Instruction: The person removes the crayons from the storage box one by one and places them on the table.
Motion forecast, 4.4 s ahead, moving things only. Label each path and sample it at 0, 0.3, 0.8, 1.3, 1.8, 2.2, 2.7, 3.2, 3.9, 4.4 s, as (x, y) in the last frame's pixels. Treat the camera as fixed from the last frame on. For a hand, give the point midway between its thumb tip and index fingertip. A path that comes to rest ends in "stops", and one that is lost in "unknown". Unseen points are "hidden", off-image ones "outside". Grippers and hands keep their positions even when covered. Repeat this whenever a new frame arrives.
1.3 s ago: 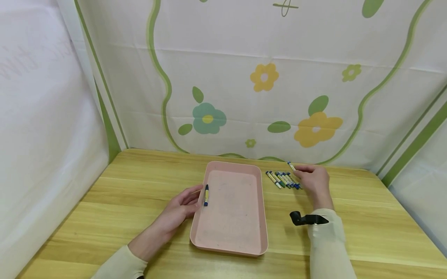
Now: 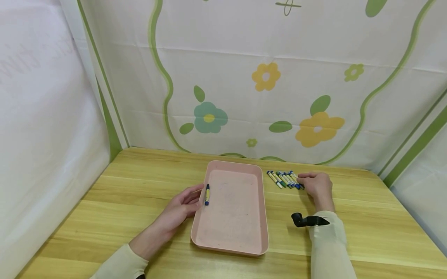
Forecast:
right hand: (300, 178) (300, 177) (293, 169) (283, 161) (274, 158) (262, 156) (244, 155) (229, 157) (213, 169) (210, 180)

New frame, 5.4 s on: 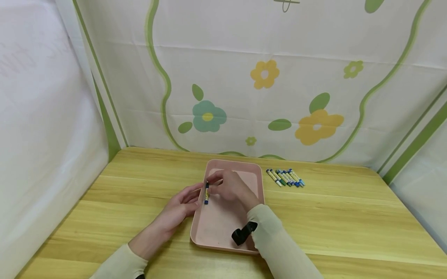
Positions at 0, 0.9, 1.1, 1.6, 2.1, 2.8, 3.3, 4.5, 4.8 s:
dark blue crayon with yellow wrapper: (207, 194) (207, 194) (207, 193) (208, 192) (213, 186) (215, 185) (217, 174) (218, 167) (225, 165)
right hand: (205, 186) (205, 187) (205, 188) (202, 190) (210, 184) (214, 186) (216, 176) (217, 166) (225, 166)

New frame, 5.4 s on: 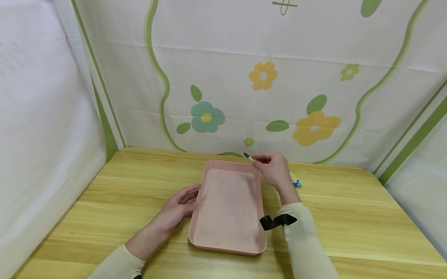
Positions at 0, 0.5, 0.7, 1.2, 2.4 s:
dark blue crayon with yellow wrapper: (252, 160) (278, 161) (284, 161) (298, 166) (299, 179)
right hand: (253, 160) (279, 160) (285, 162) (300, 167) (299, 176)

